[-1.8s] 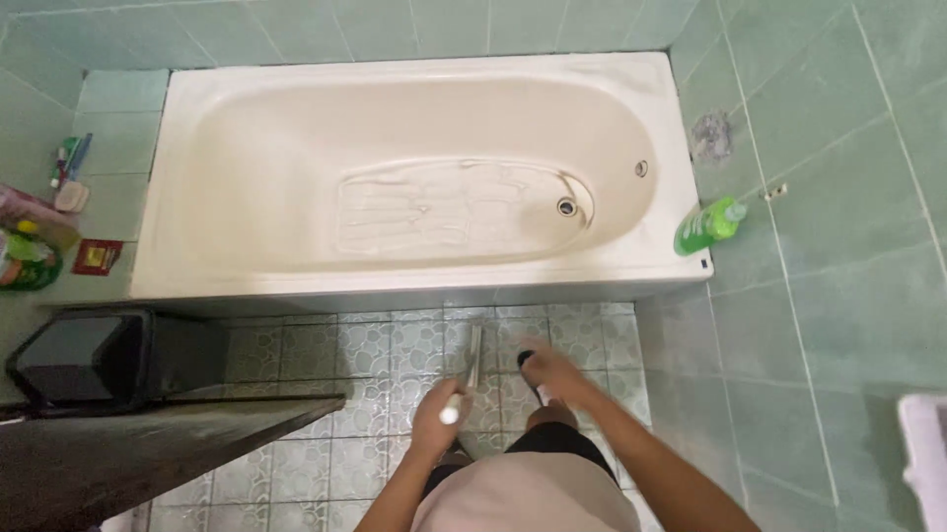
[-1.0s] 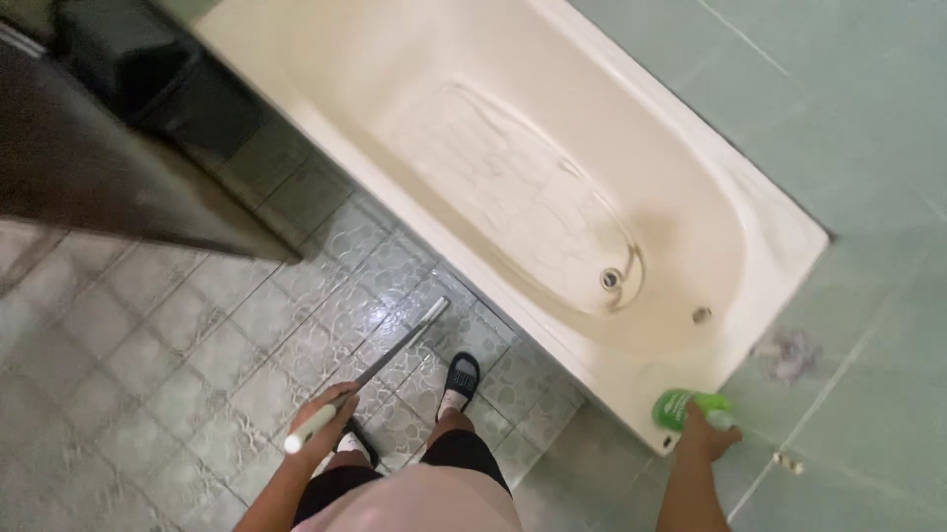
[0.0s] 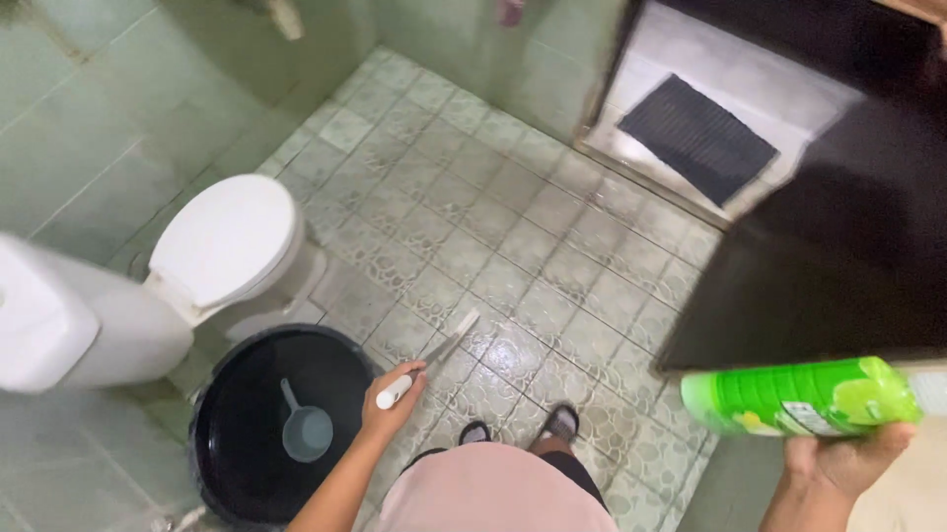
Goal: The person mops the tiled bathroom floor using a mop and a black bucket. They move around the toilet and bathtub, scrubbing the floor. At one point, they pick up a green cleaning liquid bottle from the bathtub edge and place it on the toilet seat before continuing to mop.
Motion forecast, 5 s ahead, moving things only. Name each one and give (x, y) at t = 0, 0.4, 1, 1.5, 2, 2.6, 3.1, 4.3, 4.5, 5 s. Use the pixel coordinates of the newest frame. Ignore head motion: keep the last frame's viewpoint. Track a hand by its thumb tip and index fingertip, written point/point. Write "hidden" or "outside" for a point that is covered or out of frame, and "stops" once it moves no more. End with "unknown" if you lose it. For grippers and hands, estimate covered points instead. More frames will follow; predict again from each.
long-handled floor scrub brush: (434, 356) (388, 289) (362, 227) (286, 200) (250, 187) (283, 201) (221, 172) (459, 118) (394, 129) (350, 93)
green cleaning liquid bottle: (799, 399) (638, 241) (466, 59) (386, 10) (232, 27) (189, 130) (183, 146) stops
left hand: (424, 378)/(423, 367) (385, 310)/(383, 303) (373, 251)/(369, 245) (297, 223)/(293, 216) (263, 197)/(259, 196) (307, 207)/(305, 209) (236, 178)/(232, 171) (315, 145)/(311, 151) (308, 125)/(305, 133) (265, 106)/(261, 113)
right hand: (890, 425)/(877, 371) (656, 215)/(660, 201) (456, 86)/(478, 65) (390, 27)/(421, 9) (275, 72)/(278, 50) (235, 161)/(229, 143) (258, 148)/(275, 163) (478, 164)/(480, 161) (440, 161)/(443, 158) (385, 86)/(401, 96)

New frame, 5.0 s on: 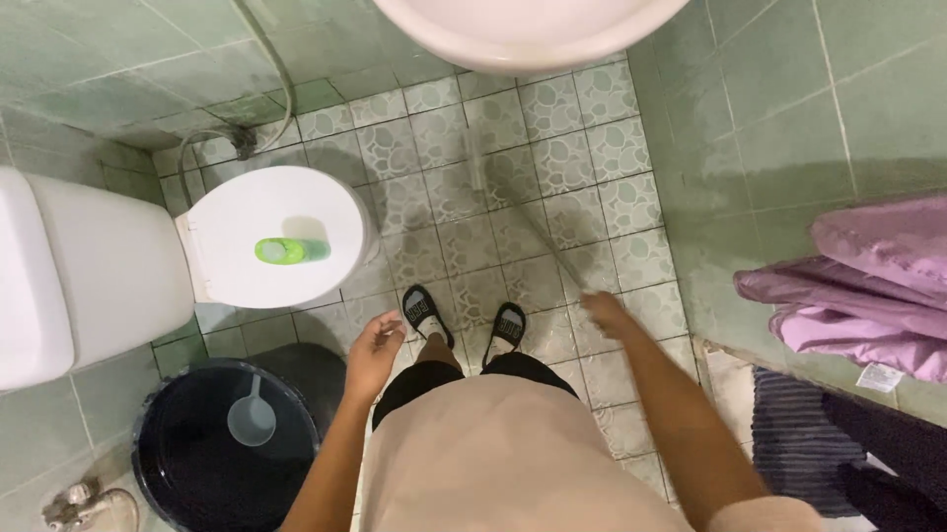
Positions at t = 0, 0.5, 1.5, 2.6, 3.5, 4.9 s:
long-handled floor scrub brush: (545, 244) (499, 216) (472, 212) (669, 230) (419, 255) (493, 280)
left hand: (402, 331)/(397, 313) (391, 296)/(389, 279) (386, 261)/(383, 250) (458, 270)/(453, 259) (363, 305)/(365, 290) (465, 341)/(465, 322)
right hand: (581, 295)/(590, 301) (520, 295)/(530, 300) (513, 274)/(520, 280) (692, 305)/(706, 318) (443, 315)/(452, 324) (525, 344)/(534, 348)

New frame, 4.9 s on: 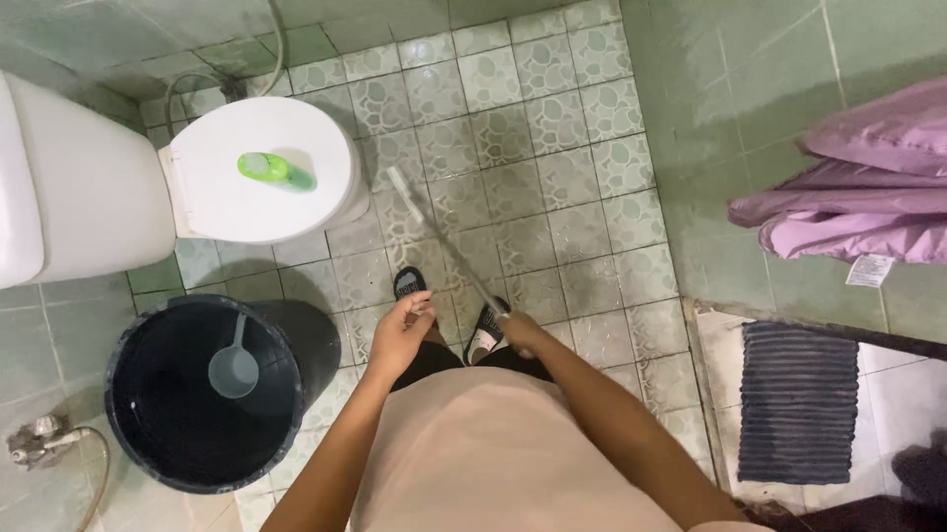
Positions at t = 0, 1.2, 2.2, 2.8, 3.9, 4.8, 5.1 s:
long-handled floor scrub brush: (459, 259) (526, 286) (474, 307) (671, 320) (441, 305) (353, 261) (388, 236)
left hand: (430, 316)/(428, 297) (388, 326)/(390, 308) (373, 357)/(378, 335) (455, 375)/(454, 353) (324, 393)/(325, 374) (254, 395)/(250, 384) (243, 371)/(237, 365)
right hand: (495, 322)/(505, 327) (529, 369)/(546, 367) (508, 375)/(515, 363) (663, 400)/(671, 393) (518, 350)/(516, 331) (415, 266)/(415, 249) (466, 224)/(458, 214)

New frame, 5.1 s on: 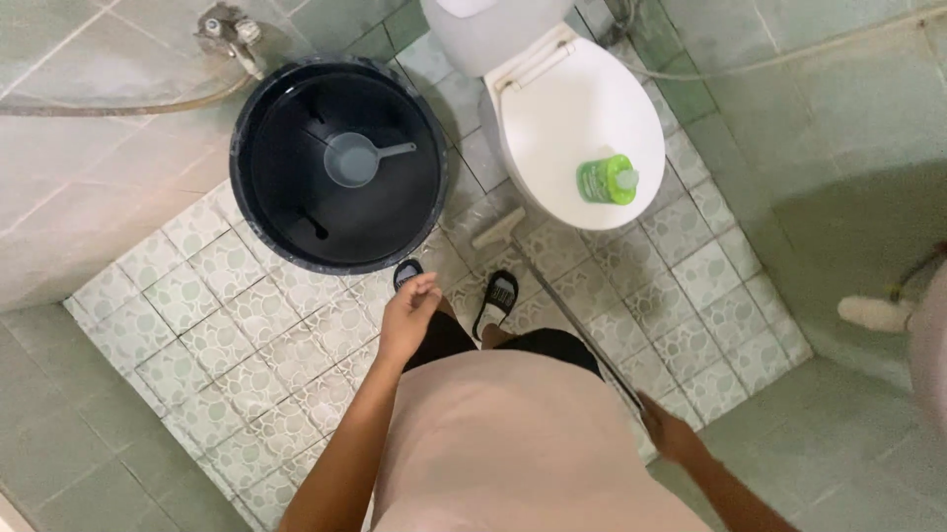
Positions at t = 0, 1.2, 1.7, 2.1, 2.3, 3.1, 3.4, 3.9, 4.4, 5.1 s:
long-handled floor scrub brush: (579, 325) (550, 271) (528, 236) (479, 120) (486, 122) (535, 284) (525, 272) (461, 158) (507, 218) (509, 231)
left hand: (437, 296)/(432, 279) (439, 239)/(437, 225) (422, 251)/(420, 236) (388, 274)/(383, 257) (380, 269)/(375, 254) (429, 239)/(428, 222) (409, 248)/(407, 231) (358, 245)/(353, 227) (313, 233)/(308, 213) (317, 242)/(313, 223)
right hand: (642, 413)/(638, 393) (594, 356)/(599, 341) (578, 311)/(580, 298) (510, 161)/(512, 168) (521, 172)/(524, 169) (584, 378)/(589, 353) (575, 349)/(580, 333) (494, 215)/(501, 209) (554, 299)/(558, 283) (549, 316)/(553, 305)

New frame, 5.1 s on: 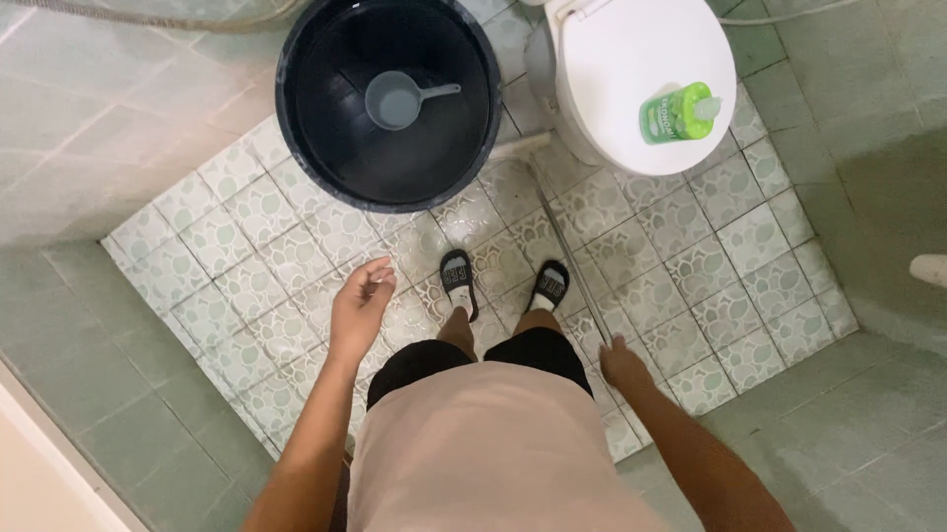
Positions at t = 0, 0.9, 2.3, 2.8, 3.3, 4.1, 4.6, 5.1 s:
long-handled floor scrub brush: (571, 259) (591, 303) (589, 305) (549, 192) (575, 242) (555, 192) (561, 153) (612, 323)
left hand: (390, 284)/(387, 262) (394, 272)/(389, 251) (380, 278)/(376, 255) (350, 297)/(345, 275) (356, 276)/(351, 255) (380, 266)/(377, 244) (388, 254)/(385, 233) (423, 247)/(423, 225)
right hand: (605, 355)/(609, 342) (639, 399)/(647, 398) (627, 406)/(634, 400) (556, 269)/(559, 286) (608, 339)/(620, 344) (585, 283)/(595, 289) (582, 240)/(591, 242) (645, 428)/(659, 426)

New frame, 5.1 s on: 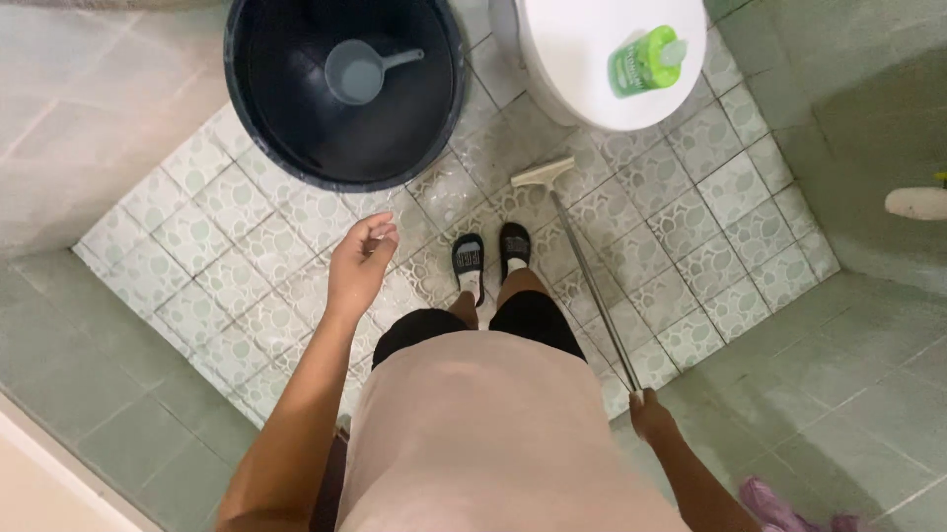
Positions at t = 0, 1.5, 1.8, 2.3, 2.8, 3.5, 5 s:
long-handled floor scrub brush: (595, 293) (544, 259) (507, 174) (505, 157) (525, 135) (543, 271) (578, 429)
left hand: (392, 240)/(390, 217) (349, 301)/(342, 281) (346, 284)/(338, 264) (316, 274)/(312, 254) (367, 238)/(367, 217) (407, 245)/(406, 242) (428, 296)/(422, 281)
right hand: (633, 392)/(647, 388) (601, 341)/(608, 346) (551, 250)/(564, 249) (548, 226)/(559, 229) (546, 213)/(548, 203) (576, 367)/(591, 375) (572, 530)/(556, 522)

